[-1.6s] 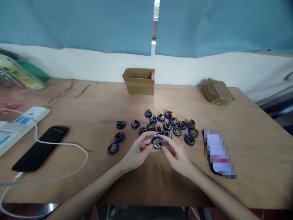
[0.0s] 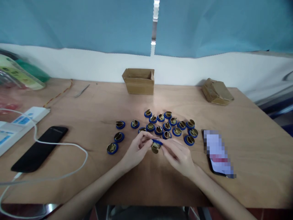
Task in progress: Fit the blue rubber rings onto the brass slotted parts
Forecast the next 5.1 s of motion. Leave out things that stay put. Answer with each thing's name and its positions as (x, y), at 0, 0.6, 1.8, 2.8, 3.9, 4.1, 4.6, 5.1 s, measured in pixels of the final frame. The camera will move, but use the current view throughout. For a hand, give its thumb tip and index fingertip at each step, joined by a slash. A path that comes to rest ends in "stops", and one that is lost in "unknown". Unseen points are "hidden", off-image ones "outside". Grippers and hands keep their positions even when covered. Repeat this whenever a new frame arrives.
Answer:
blue rubber ring: (157, 142) (155, 145) (151, 143) (145, 136) stops
brass slotted part: (156, 147) (155, 144) hidden (145, 135) stops
blue rubber ring: (167, 136) (167, 136) (167, 136) (160, 146) (157, 141) (157, 142) stops
brass slotted part: (167, 134) (167, 134) (167, 135) (161, 146) (158, 144) (158, 145) (157, 146) (155, 147)
left hand: (154, 140)/(153, 139) (158, 152)/(154, 141) (151, 146)/(155, 140) (154, 147)/(157, 142) (157, 146)/(159, 143) (158, 148)/(159, 141) (160, 153)/(159, 142) (161, 155)/(158, 141)
right hand: (164, 148)/(157, 141) (165, 149)/(158, 141) (172, 141)/(167, 141) (166, 145)/(165, 145) (162, 147)/(161, 140) (162, 146)/(162, 141) (162, 145)/(161, 142) (161, 146)/(159, 141)

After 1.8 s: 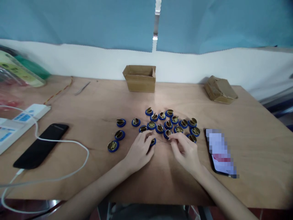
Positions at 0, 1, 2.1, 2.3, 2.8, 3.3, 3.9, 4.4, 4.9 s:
blue rubber ring: (152, 142) (146, 134) stops
blue rubber ring: (168, 135) (161, 145) (158, 140) stops
brass slotted part: (168, 133) (162, 145) (159, 143) (159, 144) stops
left hand: (152, 145)/(156, 139) (155, 146)/(158, 140) (159, 145)/(160, 142) (159, 147)/(161, 140) (161, 151)/(161, 141) (162, 154)/(159, 140) (162, 154)/(160, 140) (162, 154)/(160, 140) (160, 151)/(160, 139)
right hand: (174, 139)/(168, 140) (167, 144)/(166, 144) (163, 145)/(163, 139) (164, 145)/(163, 140) (164, 144)/(162, 140) (163, 145)/(160, 140) (163, 145)/(162, 141) stops

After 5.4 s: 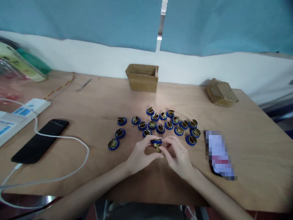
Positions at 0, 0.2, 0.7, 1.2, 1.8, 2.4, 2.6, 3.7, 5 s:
blue rubber ring: (156, 142) (157, 144) (158, 144) (155, 142) (156, 143) (157, 148) (158, 147) (159, 159) (155, 159)
brass slotted part: (157, 147) (157, 148) (158, 147) (155, 141) (156, 140) (161, 145) (161, 145) (158, 148) (158, 150)
left hand: (163, 155)/(161, 141) (162, 156)/(161, 141) (162, 153)/(161, 140) (159, 149)/(159, 137) (152, 145)/(157, 136) (154, 145)/(159, 142) (155, 145)/(158, 142) (158, 153)/(162, 141) (162, 155)/(163, 144)
right hand: (163, 146)/(162, 144) (164, 146)/(163, 147) (163, 146)/(162, 148) (162, 148)/(159, 146) (164, 146)/(163, 135) (161, 142)/(165, 148) (162, 142)/(166, 146) (155, 154)/(164, 153) (160, 150)/(167, 156)

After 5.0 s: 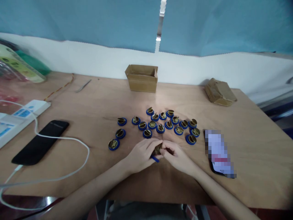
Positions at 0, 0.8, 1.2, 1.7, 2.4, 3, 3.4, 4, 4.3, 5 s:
right hand: (161, 150)/(168, 155) (161, 150)/(169, 156) (161, 150)/(170, 155) (161, 148)/(171, 154) (160, 147)/(162, 151) (159, 146)/(163, 153) (162, 144)/(162, 151) (161, 145)/(163, 153) (161, 145)/(165, 155) (162, 146)/(168, 156)

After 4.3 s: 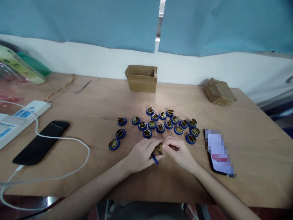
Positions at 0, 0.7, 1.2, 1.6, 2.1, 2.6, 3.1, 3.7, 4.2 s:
right hand: (161, 144)/(165, 154) (162, 145)/(168, 156) (162, 145)/(170, 157) (164, 144)/(170, 157) (166, 145)/(171, 159) (164, 141)/(170, 159) (165, 141)/(171, 159) (165, 139)/(172, 159) (164, 140)/(172, 155)

